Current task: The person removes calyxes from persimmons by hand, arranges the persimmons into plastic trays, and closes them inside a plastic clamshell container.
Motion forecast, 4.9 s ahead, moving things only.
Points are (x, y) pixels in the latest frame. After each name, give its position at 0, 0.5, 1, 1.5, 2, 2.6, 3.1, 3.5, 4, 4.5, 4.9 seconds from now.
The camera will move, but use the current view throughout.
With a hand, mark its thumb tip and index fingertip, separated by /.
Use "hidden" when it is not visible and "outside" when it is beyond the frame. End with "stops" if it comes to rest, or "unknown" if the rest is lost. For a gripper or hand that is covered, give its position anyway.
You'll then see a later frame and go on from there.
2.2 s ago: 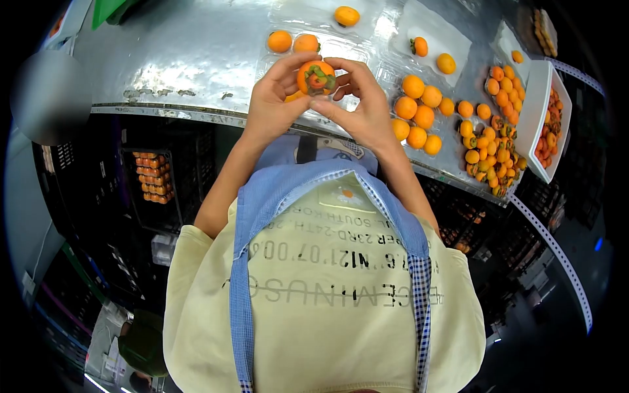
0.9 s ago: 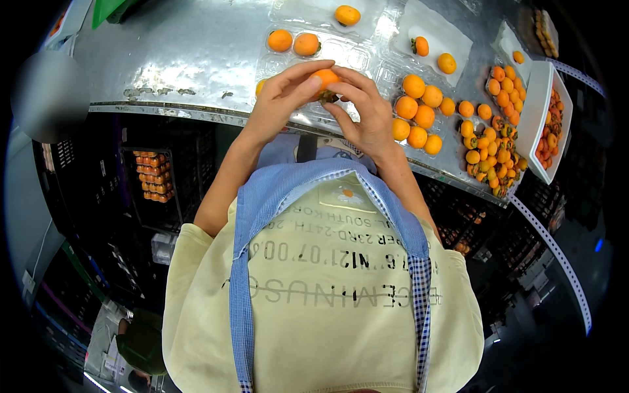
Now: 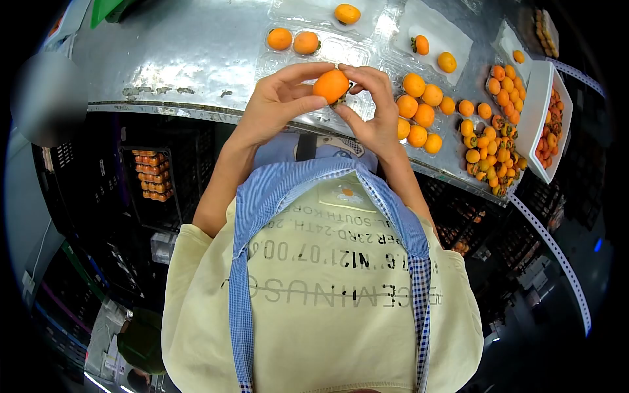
orange persimmon: (331, 86) (336, 91) (341, 94) (333, 78) (360, 86) (454, 125) (441, 123) stops
left hand: (322, 102)/(329, 65) (335, 112)/(338, 71) (341, 115)/(342, 67) (312, 67)/(347, 70) (327, 78)/(357, 85) (324, 77)/(339, 79) unknown
right hand: (336, 108)/(345, 72) (343, 101)/(347, 78) (344, 98)/(347, 78) (341, 107)/(358, 66) (353, 107)/(373, 68) (448, 131)/(463, 120) (439, 130)/(452, 117) (438, 131)/(450, 118) (417, 111)/(419, 100) (292, 106)/(292, 83) (298, 101)/(302, 81)

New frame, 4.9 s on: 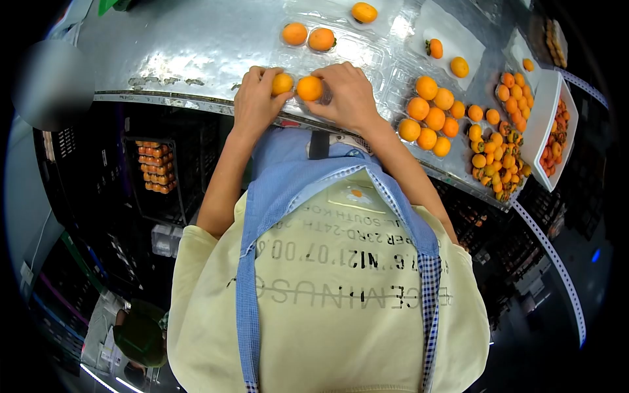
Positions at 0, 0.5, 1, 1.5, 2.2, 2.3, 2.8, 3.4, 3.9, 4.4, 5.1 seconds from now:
orange persimmon: (310, 88) (355, 82) (356, 84) (362, 82) (361, 89) (359, 92) (392, 100) (419, 81) (417, 79) (412, 99) (402, 100)
yellow-orange persimmon: (281, 84) (284, 83) (282, 82) (264, 67) (282, 86) stops
left hand: (291, 93)/(281, 70) (289, 95)/(285, 70) (286, 94)/(281, 71) (258, 67)/(265, 59) (309, 85)/(304, 65) (335, 91)/(332, 74) (374, 96)/(370, 81) (362, 95)/(362, 88) (363, 97)/(363, 90) (397, 92)/(394, 82) (386, 84)/(396, 82)
right hand: (312, 97)/(318, 78) (374, 77)/(338, 76) (360, 91)/(351, 69) (367, 87)/(357, 69) (357, 101)/(357, 76) (346, 108)/(356, 78) (372, 113)/(390, 87) (407, 87)/(421, 70) (407, 88)/(419, 67) (400, 111)/(408, 83) (401, 101)/(403, 82)

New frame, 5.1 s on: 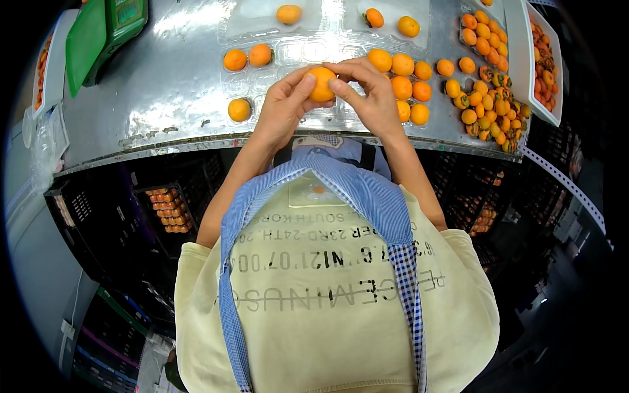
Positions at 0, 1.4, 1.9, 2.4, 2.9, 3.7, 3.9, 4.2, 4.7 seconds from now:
orange persimmon: (320, 84) (316, 84) (316, 104) (356, 55) (355, 57) (339, 86) (354, 86) (393, 93) (492, 43)
left hand: (309, 75)/(326, 68) (309, 74)/(318, 72) (314, 79)/(319, 84) (299, 73)/(309, 76) (310, 88)/(313, 83) (328, 79)/(338, 80) (340, 77)/(346, 77) (370, 83)/(374, 82) (407, 86)/(403, 80)
right hand: (331, 85)/(327, 66) (318, 101)/(320, 66) (322, 121)/(313, 84) (355, 65)/(360, 45) (354, 67)/(358, 47) (340, 96)/(340, 72) (354, 93)/(349, 70) (390, 101)/(379, 77) (474, 44)/(475, 33)

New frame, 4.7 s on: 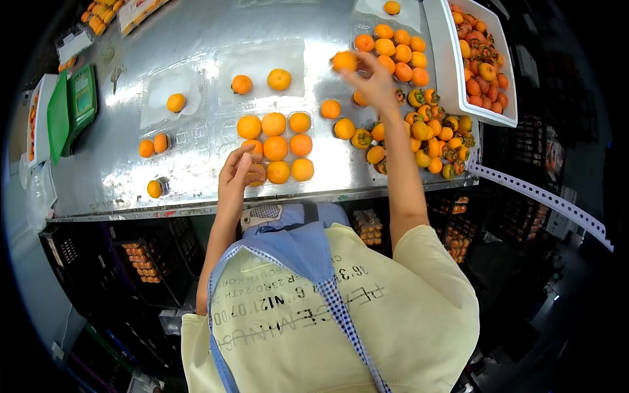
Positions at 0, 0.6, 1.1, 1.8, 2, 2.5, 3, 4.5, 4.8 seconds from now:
orange persimmon: (344, 62) (364, 26) (332, 29) stops
yellow persimmon with green calyx: (392, 8) (392, 8) (392, 8) outside (459, 18) (420, 32) (413, 33) stops
deep orange persimmon: (420, 77) (420, 77) (420, 77) (420, 77) (420, 77) (420, 77) (420, 77) (418, 47) (425, 47)
white foam sheet: (388, 10) (388, 10) (388, 10) (389, 3) outside (374, 25) outside (310, 5) (312, 5)
clear plastic clamshell with label: (390, 41) (390, 41) (390, 41) (390, 41) (382, 35) (377, 37) (369, 25) stops
left hand: (246, 154)/(254, 146) (247, 158)/(251, 151) (287, 60)/(285, 57) (365, 6)/(356, 4) (349, 5)/(340, 6) (326, 23)/(347, 12) outside outside outside
right hand: (340, 72)/(348, 56) (361, 30)/(369, 19) (415, 7)/(422, 3) outside (452, 13)/(463, 14) (422, 35)/(426, 29) (409, 36)/(411, 33) (419, 50)/(421, 39) (428, 38)/(423, 29)

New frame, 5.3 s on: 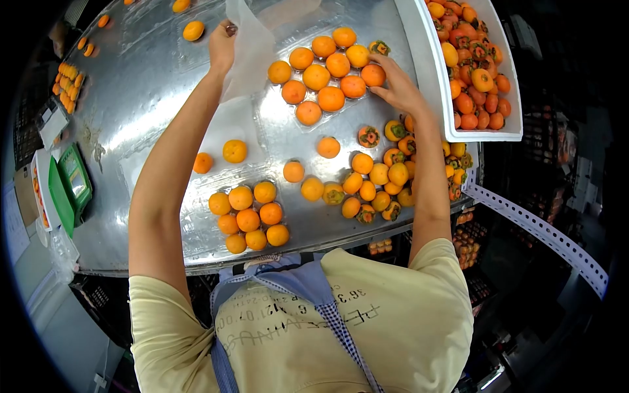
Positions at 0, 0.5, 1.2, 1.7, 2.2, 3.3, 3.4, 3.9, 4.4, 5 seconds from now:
white foam sheet: (250, 49) (250, 51) (256, 46) outside (324, 63) (311, 71) stops
clear plastic clamshell with label: (316, 63) (316, 63) (316, 63) (316, 63) (317, 59) (321, 75) (321, 73) (315, 70) (309, 62) (311, 67)
left hand: (245, 28)/(240, 23) (244, 30)/(240, 23) (258, 29)/(248, 26) (259, 26)/(246, 18) (268, 39)/(264, 26) (326, 151)/(328, 143) (319, 130)/(324, 128) (292, 101)/(296, 100) (277, 84)/(286, 89) (286, 93)/(292, 102)
right hand: (373, 87)/(373, 56) (370, 85)/(383, 64) (248, 70)/(280, 36) (364, 15)/(350, 1) (345, 83)/(331, 73) (378, 79)/(376, 85) (374, 81)/(373, 87) (365, 89)/(362, 91) (347, 97)/(343, 96) (343, 93)/(339, 94)

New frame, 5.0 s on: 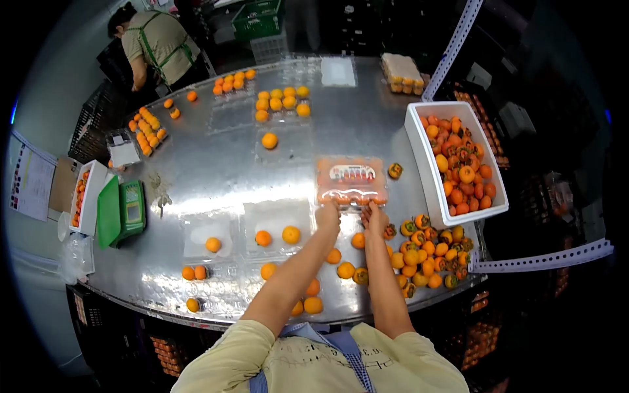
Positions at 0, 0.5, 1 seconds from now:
left hand: (332, 199)/(336, 206) (345, 209)/(342, 215) (315, 182)/(316, 187)
right hand: (371, 200)/(368, 202) (374, 210)/(372, 211) (386, 188)/(383, 189)

